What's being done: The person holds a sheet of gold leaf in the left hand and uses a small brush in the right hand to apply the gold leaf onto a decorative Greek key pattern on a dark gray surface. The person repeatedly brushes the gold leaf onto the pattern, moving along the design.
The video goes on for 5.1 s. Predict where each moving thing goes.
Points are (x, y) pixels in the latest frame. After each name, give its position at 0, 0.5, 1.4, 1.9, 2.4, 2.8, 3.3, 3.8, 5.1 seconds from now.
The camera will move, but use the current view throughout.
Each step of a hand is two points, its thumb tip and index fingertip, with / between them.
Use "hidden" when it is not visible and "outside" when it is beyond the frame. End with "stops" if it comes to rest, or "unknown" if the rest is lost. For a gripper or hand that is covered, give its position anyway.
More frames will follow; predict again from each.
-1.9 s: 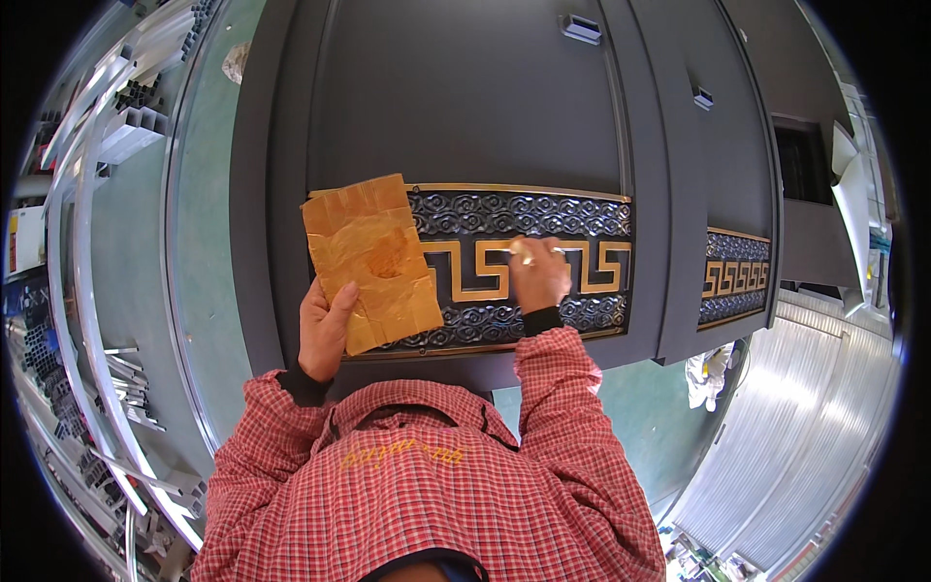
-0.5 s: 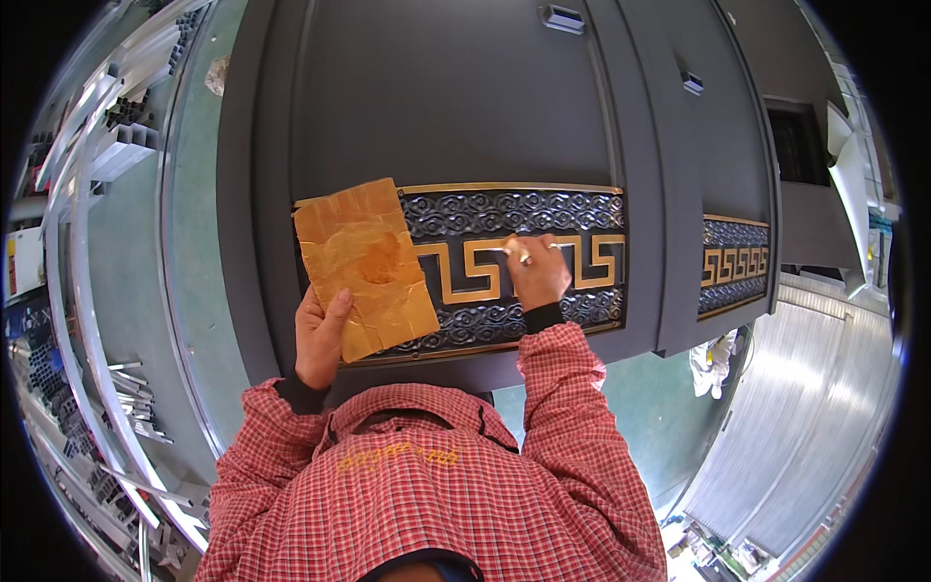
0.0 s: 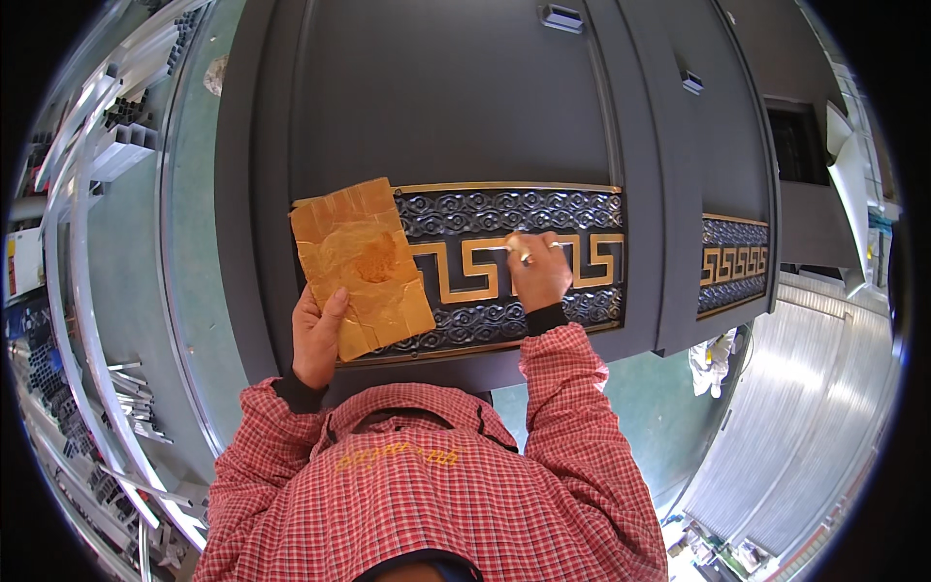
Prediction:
gold-coated cardboard sheet: (362, 269) (365, 269) (370, 274) (419, 283) (480, 295) (422, 283) (403, 285) hidden (438, 274)
small gold-stained sponge brush: (516, 244) (518, 274) (520, 296) (547, 277) (547, 311) (583, 297) (538, 283) (562, 282) (558, 283)
left hand: (340, 292)/(345, 270) (343, 291)/(348, 271) (346, 296)/(352, 274) (397, 307)/(397, 280) (459, 318)/(456, 292) (402, 309)/(403, 283) (381, 313)/(384, 288) unknown
right hand: (519, 249)/(523, 241) (521, 278)/(522, 268) (520, 298)/(521, 290) (549, 288)/(553, 273) (549, 319)/(550, 303) (582, 308)/(588, 295) (537, 290)/(540, 282) (559, 289)/(564, 279) (561, 292)/(563, 281)

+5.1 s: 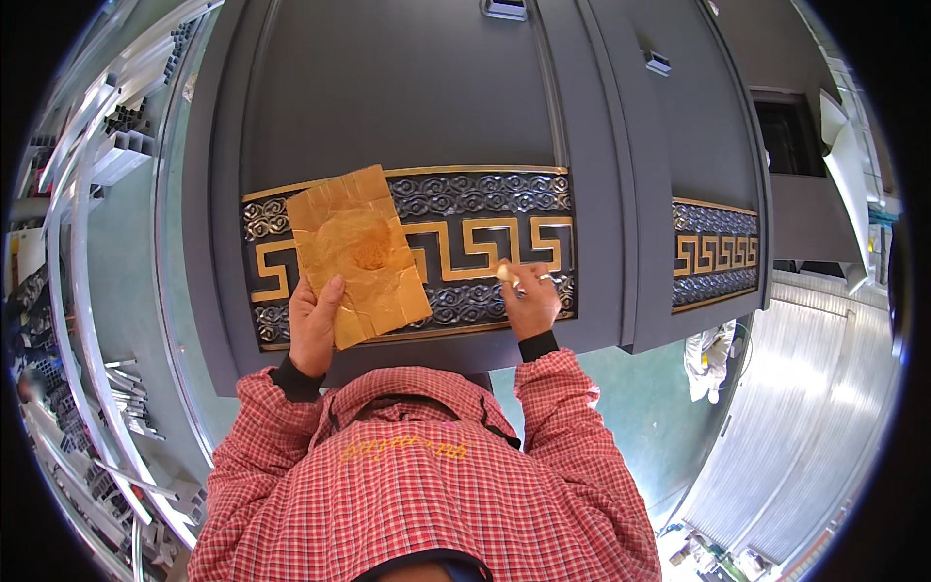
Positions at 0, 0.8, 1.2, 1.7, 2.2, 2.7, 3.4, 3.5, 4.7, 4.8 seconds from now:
gold-coated cardboard sheet: (358, 256) (404, 264) (384, 257) (380, 255) (370, 254) (364, 253) (365, 252) (367, 252) (378, 249) (369, 247)
small gold-stained sponge brush: (505, 272) (479, 286) (498, 248) (498, 256) (493, 253) (493, 251) (478, 243) (477, 236) (482, 251) (510, 235)
left hand: (336, 278)/(342, 260) (381, 286)/(384, 262) (362, 277)/(364, 260) (356, 274)/(360, 254) (348, 274)/(350, 253) (343, 274)/(348, 253) (343, 273)/(348, 252) (344, 273)/(349, 251) (357, 271)/(360, 251) (349, 267)/(353, 248)
right hand: (508, 282)/(510, 270) (493, 289)/(491, 271) (501, 257)/(505, 248) (502, 262)/(506, 256) (492, 257)/(495, 247) (492, 258)/(494, 249) (478, 251)/(481, 246) (478, 243)/(480, 238) (489, 262)/(489, 245) (508, 246)/(511, 230)

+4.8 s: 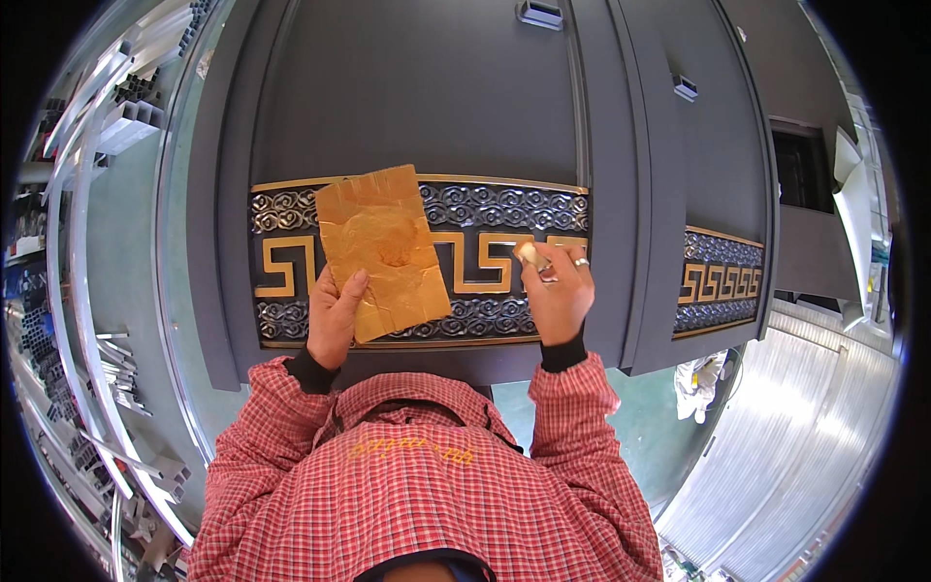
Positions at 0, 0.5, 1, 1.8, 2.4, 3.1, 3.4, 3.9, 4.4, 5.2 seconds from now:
gold-coated cardboard sheet: (383, 253) (382, 256) (387, 254) (389, 253) (401, 256) (423, 258) (402, 247) stops
small gold-stained sponge brush: (527, 253) (527, 242) (520, 240) (520, 242) (538, 239) (491, 279) (529, 247) (529, 250) (531, 250) (534, 294)
left hand: (361, 273)/(365, 252) (360, 274)/(365, 253) (363, 274)/(366, 251) (364, 273)/(368, 252) (378, 274)/(382, 258) (398, 273)/(402, 255) (379, 263)/(383, 244) stops
right hand: (524, 264)/(529, 249) (521, 249)/(527, 237) (517, 248)/(522, 238) (525, 248)/(527, 241) (538, 250)/(544, 238) (508, 284)/(506, 271) (531, 255)/(535, 245) (532, 259)/(537, 251) (535, 258)/(537, 252) (535, 299)/(536, 289)

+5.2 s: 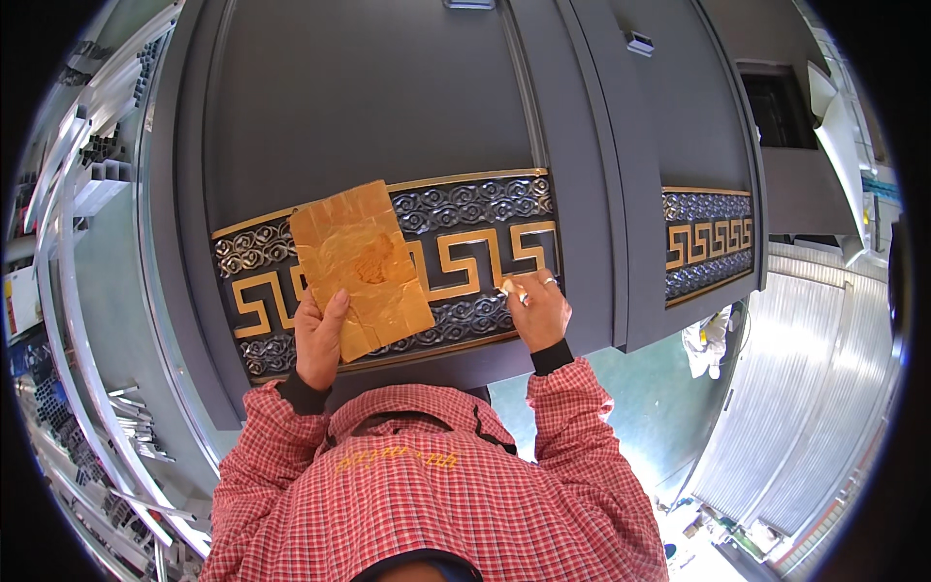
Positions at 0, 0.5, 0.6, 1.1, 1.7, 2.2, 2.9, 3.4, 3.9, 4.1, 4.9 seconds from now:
gold-coated cardboard sheet: (362, 271) (367, 269) (362, 270) (372, 270) (376, 267) (378, 265) (420, 261) (403, 258) (399, 254) (396, 252) (390, 252)
small gold-stained sponge brush: (509, 287) (504, 283) (531, 277) (539, 262) (540, 275) (517, 257) (470, 264) (542, 236) (535, 236) (531, 236) (506, 260)
left hand: (340, 294)/(342, 272) (342, 292)/(346, 271) (339, 292)/(343, 271) (348, 292)/(353, 271) (353, 289)/(356, 267) (357, 287)/(361, 267) (400, 282)/(404, 259) (380, 276)/(383, 259) (376, 274)/(380, 256) (374, 274)/(378, 256) (367, 273)/(371, 256)
right hand: (511, 292)/(510, 282) (514, 286)/(515, 281) (531, 284)/(532, 276) (544, 269)/(545, 261) (542, 276)/(544, 272) (521, 259)/(520, 255) (488, 277)/(487, 258) (542, 240)/(549, 235) (526, 238)/(535, 234) (530, 236)/(537, 234) (509, 263)/(515, 253)

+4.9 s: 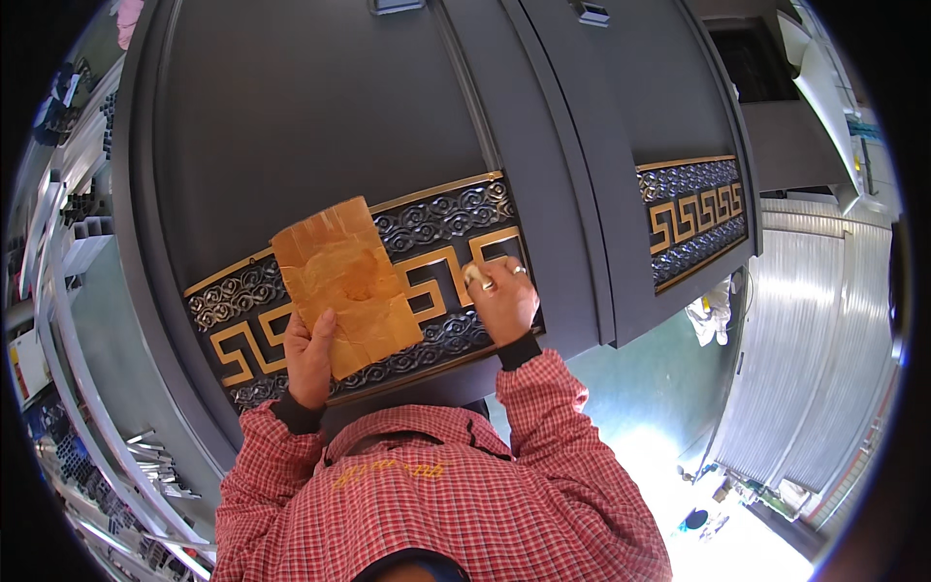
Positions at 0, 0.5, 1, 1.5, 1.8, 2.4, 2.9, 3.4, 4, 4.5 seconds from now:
gold-coated cardboard sheet: (348, 288) (341, 287) (346, 287) (277, 292) (315, 318) (570, 358) (654, 334) (628, 298) (603, 297) (606, 292)
small gold-stained sponge brush: (473, 274) (511, 293) (516, 290) (505, 300) (543, 340) (660, 370) (690, 349) (693, 268) (647, 240) (632, 249)
left hand: (327, 314)/(330, 295) (320, 313)/(329, 296) (323, 313)/(327, 294) (264, 323)/(267, 302) (296, 347)/(300, 321) (552, 382)/(550, 354) (646, 353)/(641, 328) (624, 322)/(614, 300) (600, 326)/(586, 306) (605, 321)/(591, 301)
right hand: (476, 277)/(481, 265) (512, 293)/(517, 286) (517, 298)/(521, 289) (510, 310)/(515, 295) (538, 351)/(550, 332) (654, 379)/(666, 366) (686, 356)/(695, 350) (692, 273)/(698, 262) (650, 242)/(649, 233) (635, 252)/(634, 243)

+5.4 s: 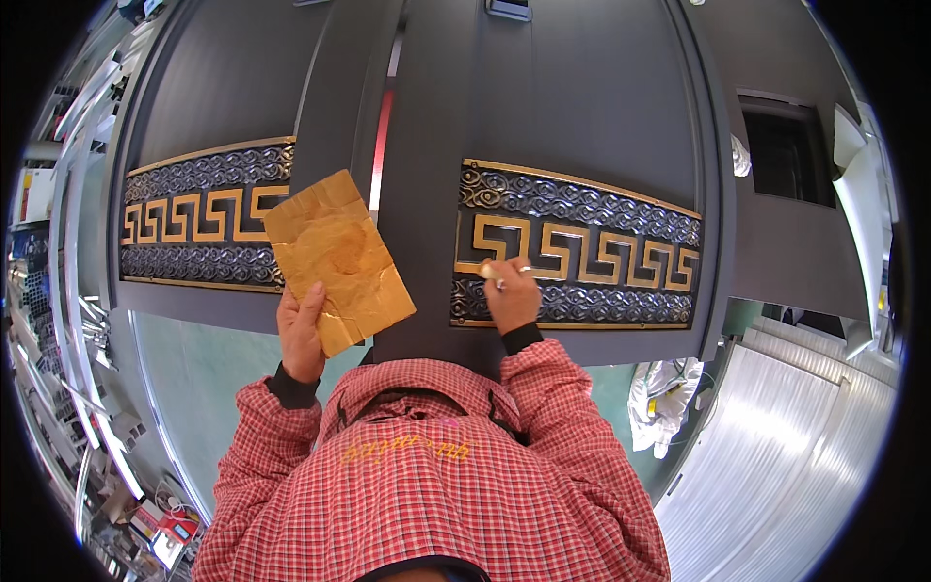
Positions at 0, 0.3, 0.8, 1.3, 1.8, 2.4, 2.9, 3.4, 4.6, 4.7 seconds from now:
gold-coated cardboard sheet: (339, 262) (350, 258) (360, 256) (376, 255) (415, 264) (385, 250) (386, 249) (392, 250) (433, 254) (428, 254)
small gold-stained sponge brush: (487, 271) (496, 272) (507, 245) (504, 269) (452, 267) (490, 221) (493, 250) (489, 248) (473, 262) (485, 258)
left hand: (316, 287)/(319, 263) (323, 281)/(327, 257) (335, 278)/(341, 256) (352, 274)/(358, 253) (391, 280)/(397, 257) (363, 267)/(367, 246) (363, 267)/(367, 246) (370, 267)/(376, 246) (411, 270)/(414, 249) (406, 269)/(409, 248)
right hand: (493, 276)/(492, 266) (502, 278)/(503, 267) (510, 253)/(511, 244) (508, 280)/(507, 269) (467, 280)/(464, 261) (494, 230)/(494, 218) (498, 252)/(498, 244) (501, 253)/(499, 244) (489, 269)/(488, 251) (497, 264)/(497, 247)

